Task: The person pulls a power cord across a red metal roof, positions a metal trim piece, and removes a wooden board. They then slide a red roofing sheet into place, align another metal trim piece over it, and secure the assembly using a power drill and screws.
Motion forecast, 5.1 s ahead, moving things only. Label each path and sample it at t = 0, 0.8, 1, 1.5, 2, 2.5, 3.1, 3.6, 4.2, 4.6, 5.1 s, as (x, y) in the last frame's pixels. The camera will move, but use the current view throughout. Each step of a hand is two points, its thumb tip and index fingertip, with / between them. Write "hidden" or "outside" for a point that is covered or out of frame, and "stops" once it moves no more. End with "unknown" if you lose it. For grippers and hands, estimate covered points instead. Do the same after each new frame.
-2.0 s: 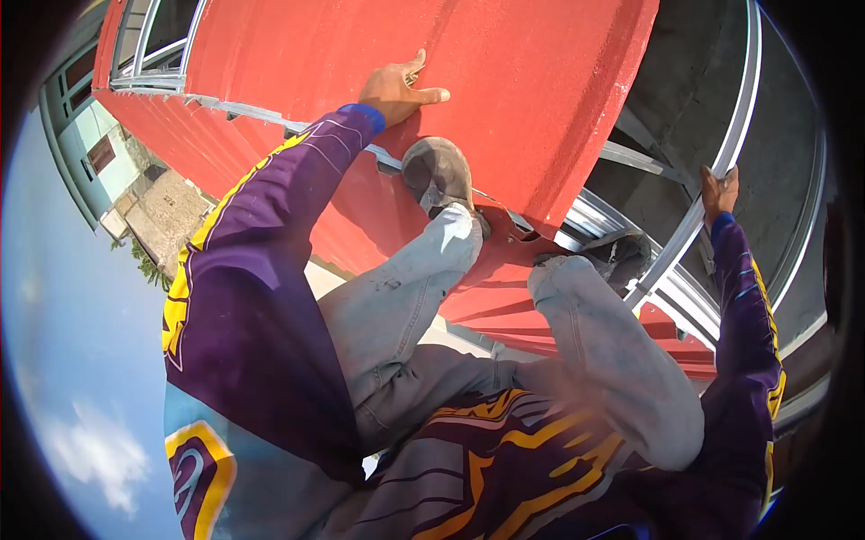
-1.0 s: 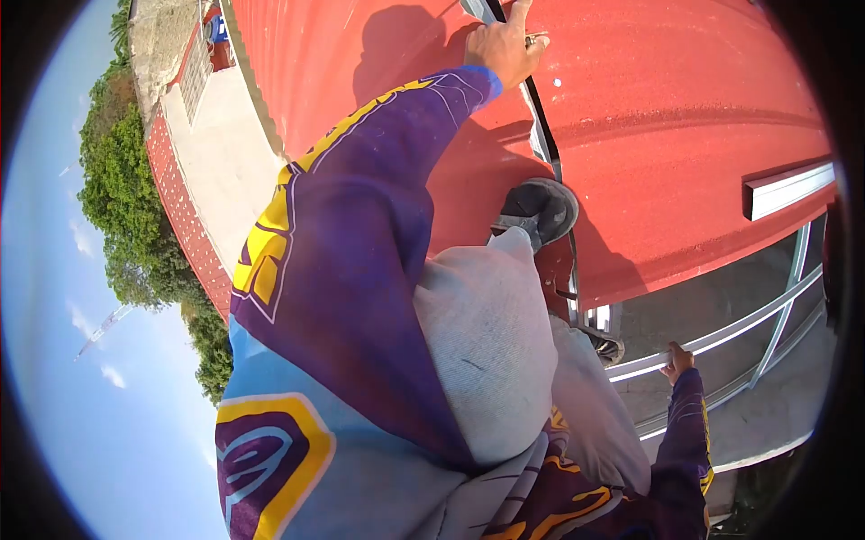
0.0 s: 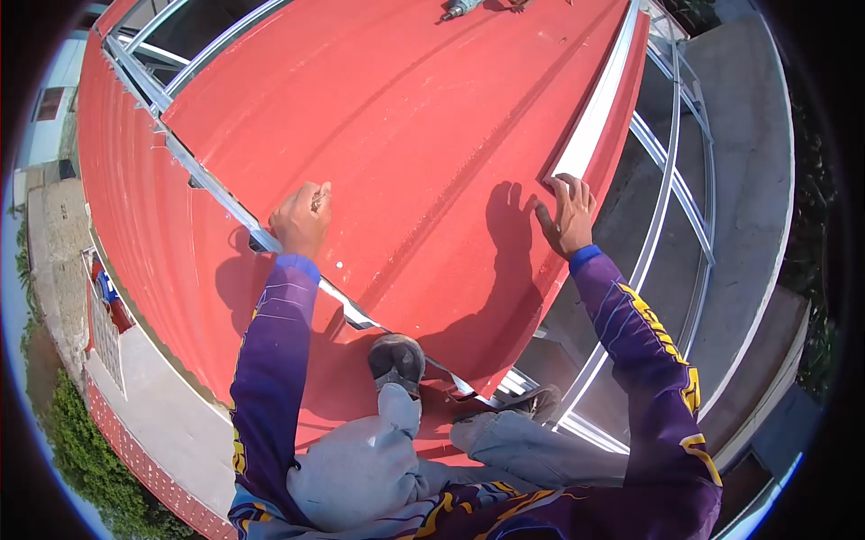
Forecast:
teal power drill: (461, 7) (461, 7) (461, 7) (461, 7) (352, 60) (338, 13) (388, 236) (345, 262) (315, 257) (315, 246) (334, 234)
black power cord: hidden hidden hidden hidden outside (371, 13) (391, 121) (343, 148) (430, 226) (439, 239) (456, 242)
bunch of roofing screws: (318, 200) (285, 159) (303, 168) (308, 169) (310, 169) (311, 164) (301, 173) stops
left hand: (326, 189)/(315, 193) (300, 151)/(290, 163) (314, 157)/(302, 166) (315, 160)/(301, 167) (313, 159)/(299, 166) (312, 159)/(301, 161) (325, 189)/(298, 167) (311, 189)/(295, 176) (326, 197)/(304, 183) (321, 191)/(301, 177) (317, 185)/(298, 173)
right hand: (540, 204)/(550, 180) (468, 68)/(481, 55) (452, 60)/(472, 55) (438, 46)/(467, 44) (366, 81)/(362, 46) (318, 7)/(340, 24) (448, 270)/(416, 232) (399, 285)/(384, 262) (360, 245)/(313, 223) (359, 247)/(326, 208) (379, 237)/(346, 194)

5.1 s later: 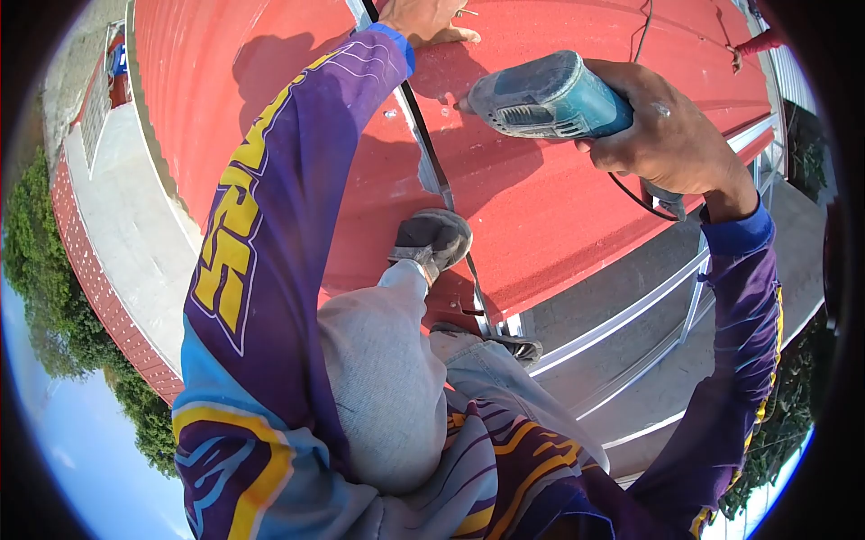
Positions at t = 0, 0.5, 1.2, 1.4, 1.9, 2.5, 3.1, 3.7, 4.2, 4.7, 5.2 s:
teal power drill: (551, 103) (615, 137) (573, 129) (574, 128) (589, 138) (597, 154) (615, 136) (582, 105) (577, 110) (588, 110) (628, 109)
red corrugated roofing sheet: (568, 155) (568, 155) (568, 155) (568, 155) (568, 155) (568, 155) (568, 155) (635, 59) (632, 60) (677, 64) (714, 75)
black power cord: (635, 200) (686, 62) (713, 93) (711, 96) (698, 76) (675, 84) (672, 78) (681, 56) (691, 47) (695, 70) (716, 87)
bunch of roofing screws: (462, 12) (468, 44) (467, 52) (461, 46) (461, 33) (468, 23) (471, 19) (499, 178) (507, 194) (553, 167) (469, 94)
left hand: (473, 33)/(459, 8) (480, 42)/(484, 28) (474, 50)/(497, 38) (464, 42)/(489, 33) (466, 23)/(479, 17) (469, 16)/(478, 11) (471, 12)/(475, 5) (511, 172)/(514, 165) (523, 183)/(528, 174) (558, 155)/(561, 151) (479, 87)/(475, 82)
right hand: (602, 146)/(583, 79) (628, 194)/(621, 155) (580, 173)/(570, 140) (581, 172)/(569, 142) (595, 179)/(577, 150) (592, 185)/(588, 161) (604, 162)/(609, 149) (569, 149)/(614, 115) (569, 159)/(608, 118) (579, 157)/(615, 119) (617, 148)/(645, 119)

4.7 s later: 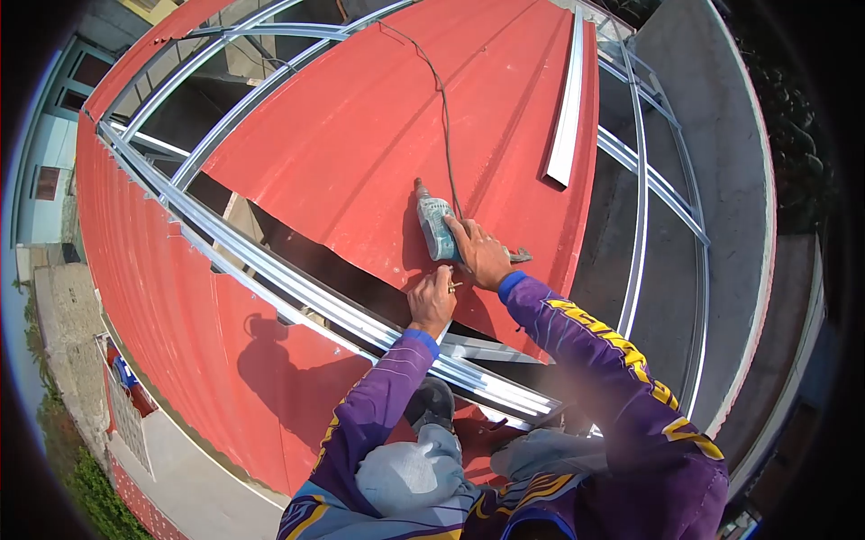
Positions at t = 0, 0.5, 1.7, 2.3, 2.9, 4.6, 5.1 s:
teal power drill: (438, 227) (467, 188) (466, 186) (470, 178) (487, 166) (617, 281) (697, 274)
red corrugated roofing sheet: (426, 142) (461, 102) (467, 101) (468, 101) (487, 81) (474, 96) (474, 96)
black power cord: (445, 121) (479, 101) (478, 99) (484, 102) (515, 105) (484, 220) (310, 245)
bunch of roofing screws: (453, 286) (361, 297) (363, 307) (361, 301) (360, 301) hidden hidden
left hand: (449, 276)/(446, 272) (363, 287)/(359, 286) (363, 295)/(363, 290) (363, 289)/(362, 285) (360, 288)/(360, 284) (469, 239)/(467, 249) (203, 161)/(208, 158)
right hand: (463, 261)/(451, 215) (486, 222)/(478, 182) (486, 218)/(478, 179) (492, 203)/(476, 168) (505, 195)/(497, 157) (684, 342)/(612, 304) (700, 338)/(699, 282)

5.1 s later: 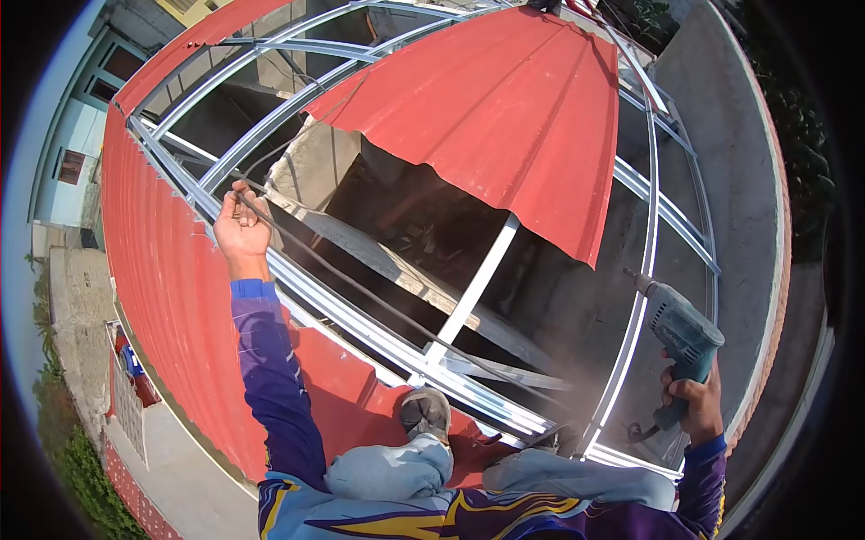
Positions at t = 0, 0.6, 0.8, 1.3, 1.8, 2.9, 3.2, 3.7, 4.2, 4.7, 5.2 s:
teal power drill: (684, 331) (605, 320) (551, 311) (557, 318) (618, 342) (627, 352) (626, 333) (578, 342) (540, 273) (571, 294) (637, 295)
black power cord: (338, 274) (478, 281) (456, 311) (457, 387) (461, 290) (487, 343) (510, 329) (554, 330) (578, 331) (609, 336) (599, 385)
bunch of roofing screws: hidden (495, 411) (534, 474) (533, 436) (437, 304) (510, 312) (538, 314) hidden hidden hidden hidden
left hand: (233, 190)/(239, 190) (517, 420)/(511, 414) (543, 478)/(541, 467) (556, 442)/(540, 446) (458, 298)/(463, 308) (495, 256)/(526, 276) (541, 266)/(564, 289) (584, 246)/(585, 264) (575, 189)/(586, 214) (627, 198)/(619, 226) (698, 183)/(687, 229)
right hand: (676, 389)/(685, 337) (616, 369)/(603, 322) (579, 363)/(551, 314) (585, 376)/(551, 329) (659, 407)/(615, 350) (629, 438)/(628, 337) (599, 394)/(638, 325) (572, 410)/(613, 357) (617, 459)/(630, 476) (612, 458)/(616, 480) (599, 470)/(613, 478)

